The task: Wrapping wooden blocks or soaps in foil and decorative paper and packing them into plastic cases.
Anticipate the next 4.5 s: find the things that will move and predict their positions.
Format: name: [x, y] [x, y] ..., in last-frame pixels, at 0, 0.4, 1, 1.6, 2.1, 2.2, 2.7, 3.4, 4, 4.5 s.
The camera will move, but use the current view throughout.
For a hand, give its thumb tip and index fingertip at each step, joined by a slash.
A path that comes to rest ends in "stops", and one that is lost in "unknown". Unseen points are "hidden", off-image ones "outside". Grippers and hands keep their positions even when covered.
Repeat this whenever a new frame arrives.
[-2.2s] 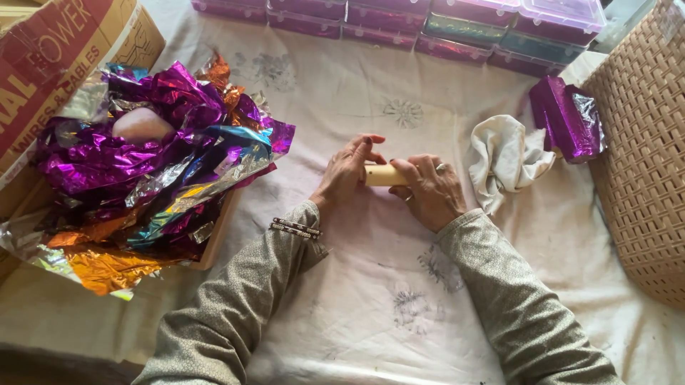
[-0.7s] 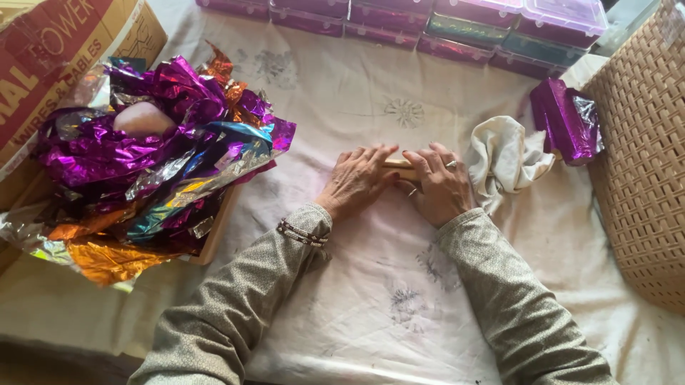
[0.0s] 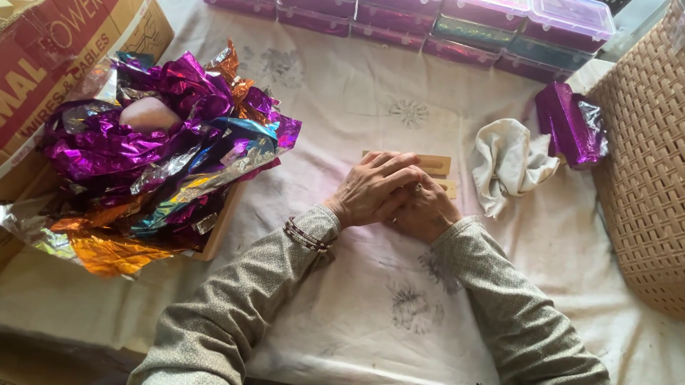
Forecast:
pair of grooved wooden blocks: [417, 173] [420, 175] [410, 187] [412, 191] [410, 190] [411, 189] [392, 202] stops
purple and silver foil sheet: hidden hidden hidden hidden hidden hidden [280, 117] [269, 143] [354, 148] [405, 118]
pile of colourful foil sheets: [166, 160] [166, 160] [166, 160] [191, 148] [188, 144] [186, 142] [191, 146] [189, 144] [194, 145] [176, 163]
left hand: [408, 191]/[419, 172] [409, 187]/[418, 164] [405, 206]/[422, 189] [248, 197]/[235, 116] [190, 118]/[185, 119] [189, 121]/[189, 117] [194, 129]/[192, 116] [194, 131]/[194, 123] [196, 130]/[192, 123] [229, 159]/[206, 96]
right hand: [387, 209]/[386, 192] [390, 204]/[393, 184] [400, 192]/[398, 169] [403, 195]/[403, 171] [403, 194]/[404, 170] [402, 193]/[404, 170] [374, 187]/[376, 161] [284, 167]/[274, 167] [397, 170]/[388, 167] [419, 167]/[413, 157]

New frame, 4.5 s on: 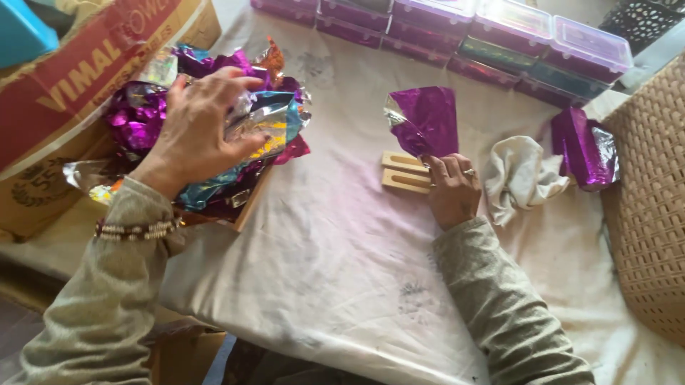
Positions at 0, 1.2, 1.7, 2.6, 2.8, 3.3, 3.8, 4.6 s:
pair of grooved wooden blocks: [413, 174] [422, 169] [482, 168] [490, 174] stops
purple and silver foil sheet: [425, 121] [383, 117] [410, 149] [402, 144] [415, 133] [418, 173] [407, 165] [409, 155]
left hand: [263, 138]/[250, 80] [359, 129]/[352, 125] [386, 155]/[390, 144] [337, 132]/[326, 109] [375, 148]/[383, 125] [427, 226]/[418, 217] [382, 171]/[375, 139] [404, 179]/[387, 188]
right hand: [434, 168]/[429, 157] [407, 190]/[435, 140] [458, 160]/[485, 141] [432, 174]/[433, 161] [433, 177]/[427, 156] [428, 169]/[437, 158] [403, 201]/[415, 160] [433, 163]/[449, 157]

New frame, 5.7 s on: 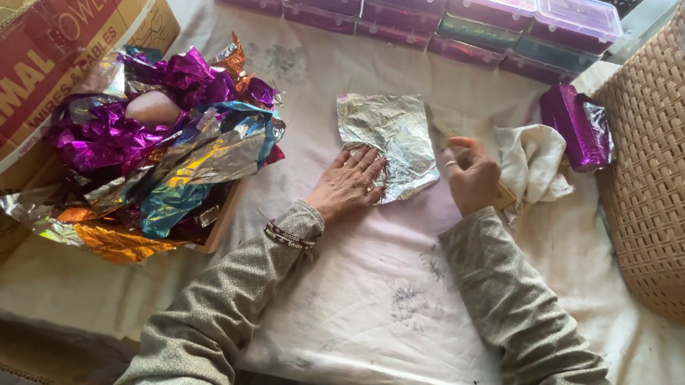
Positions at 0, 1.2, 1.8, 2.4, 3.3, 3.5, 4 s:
pair of grooved wooden blocks: [475, 167] [475, 167] [467, 154] [397, 158] [398, 166] [408, 166] [398, 166]
left hand: [380, 189]/[382, 158] [386, 195]/[385, 160] [387, 197]/[384, 159] [386, 176]/[357, 117] [384, 184]/[384, 143] [386, 184]/[387, 157] [386, 179]/[388, 144]
right hand: [441, 154]/[449, 140] [409, 176]/[411, 153] [458, 159]/[472, 144] [420, 181]/[404, 157] [415, 167]/[414, 154] [426, 163]/[424, 149] [410, 174]/[404, 157]

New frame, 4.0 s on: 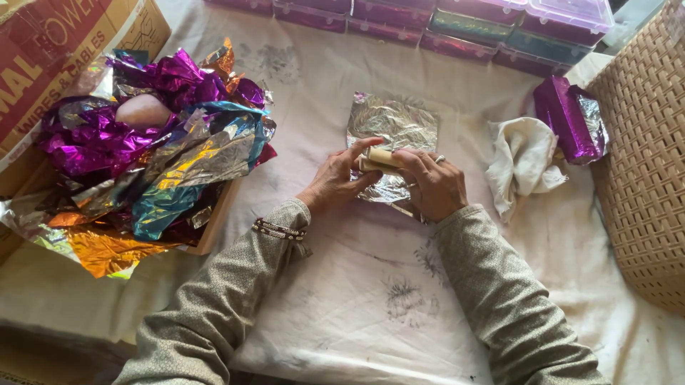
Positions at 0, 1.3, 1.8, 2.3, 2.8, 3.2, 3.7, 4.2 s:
pair of grooved wooden blocks: [392, 161] [392, 165] [392, 160] [396, 147] [394, 164] [410, 134] [392, 162] [394, 158]
purple and silver foil sheet: [393, 137] [393, 137] [393, 138] [380, 127] [413, 131] [382, 121] [381, 110] [378, 111]
left hand: [381, 175]/[382, 140] [379, 189]/[364, 120] [382, 197]/[392, 172] [380, 186]/[374, 163] [377, 177]/[381, 159] [386, 189]/[378, 178] [378, 185]/[380, 153] [369, 168]/[377, 149]
right hand: [405, 170]/[398, 153] [405, 172]/[408, 147] [399, 176]/[404, 152] [408, 160]/[416, 140] [398, 175]/[398, 152] [419, 155]/[426, 135] [406, 171]/[401, 147] [417, 157]/[412, 140]

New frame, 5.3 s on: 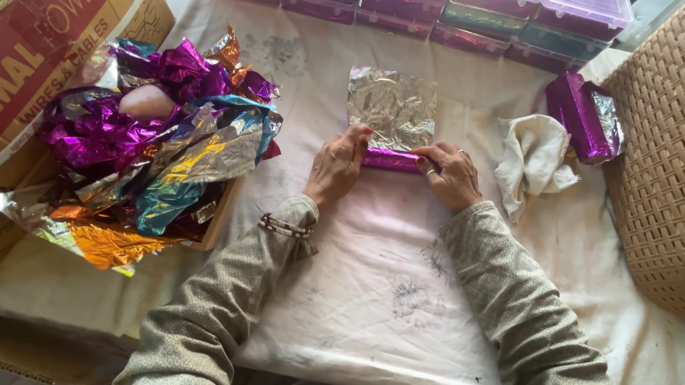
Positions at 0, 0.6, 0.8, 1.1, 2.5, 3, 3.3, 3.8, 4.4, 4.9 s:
purple and silver foil sheet: [392, 123] [392, 124] [390, 124] [389, 130] [391, 134] [393, 141] [391, 142] [390, 145] [394, 147] [393, 150]
left hand: [363, 141]/[368, 131] [379, 156]/[376, 129] [374, 158]/[374, 145] [371, 153]/[364, 138] [362, 157]/[368, 142] [370, 161]/[371, 143] [366, 163]/[370, 141] [366, 166]/[370, 141] [365, 163]/[372, 140] [364, 156]/[370, 141]
right hand: [419, 161]/[414, 153] [418, 160]/[413, 149] [421, 157]/[419, 147] [445, 144]/[445, 135] [419, 158]/[418, 150] [423, 153]/[423, 152] [417, 161]/[422, 143] [422, 162]/[417, 151] [424, 157]/[422, 147] [417, 166]/[417, 149]

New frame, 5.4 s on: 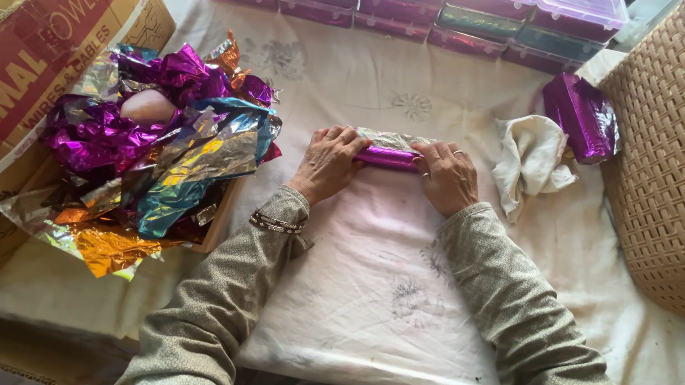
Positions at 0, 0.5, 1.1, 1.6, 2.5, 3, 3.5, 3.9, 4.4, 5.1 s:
purple and silver foil sheet: [390, 153] [389, 153] [386, 159] [388, 156] [388, 157] [387, 159] [388, 155] [390, 154] [388, 155] [491, 127]
right hand: [415, 161]/[414, 148] [411, 169]/[416, 149] [415, 162]/[415, 153] [410, 171]/[416, 150] [413, 169]/[417, 149] [418, 166]/[416, 152] [413, 168]/[417, 146] [418, 167]/[417, 148] [415, 170]/[416, 148] [508, 152]/[519, 137]

